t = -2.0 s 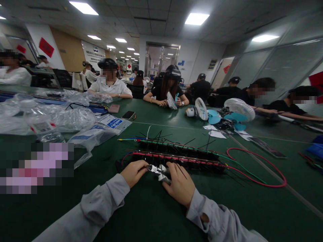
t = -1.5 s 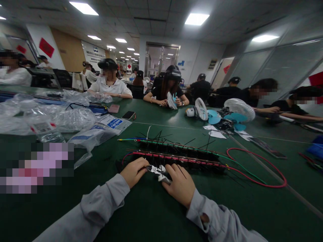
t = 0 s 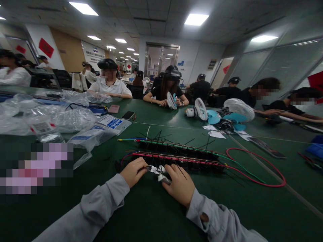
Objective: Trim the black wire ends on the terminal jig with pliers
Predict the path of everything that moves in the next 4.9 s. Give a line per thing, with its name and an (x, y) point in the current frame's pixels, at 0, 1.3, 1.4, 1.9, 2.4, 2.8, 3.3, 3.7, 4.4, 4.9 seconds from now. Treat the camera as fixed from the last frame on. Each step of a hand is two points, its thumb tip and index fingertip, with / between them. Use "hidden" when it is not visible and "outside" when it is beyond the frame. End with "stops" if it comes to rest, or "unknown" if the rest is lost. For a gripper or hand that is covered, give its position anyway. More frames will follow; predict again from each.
right hand: (165, 179)/(164, 168) (165, 179)/(166, 171) (165, 179)/(167, 174) (165, 179)/(167, 175) (166, 179)/(167, 175) (166, 179)/(167, 171) (166, 179)/(167, 172) (166, 179)/(167, 173) (166, 179)/(167, 172) (165, 179)/(166, 168)

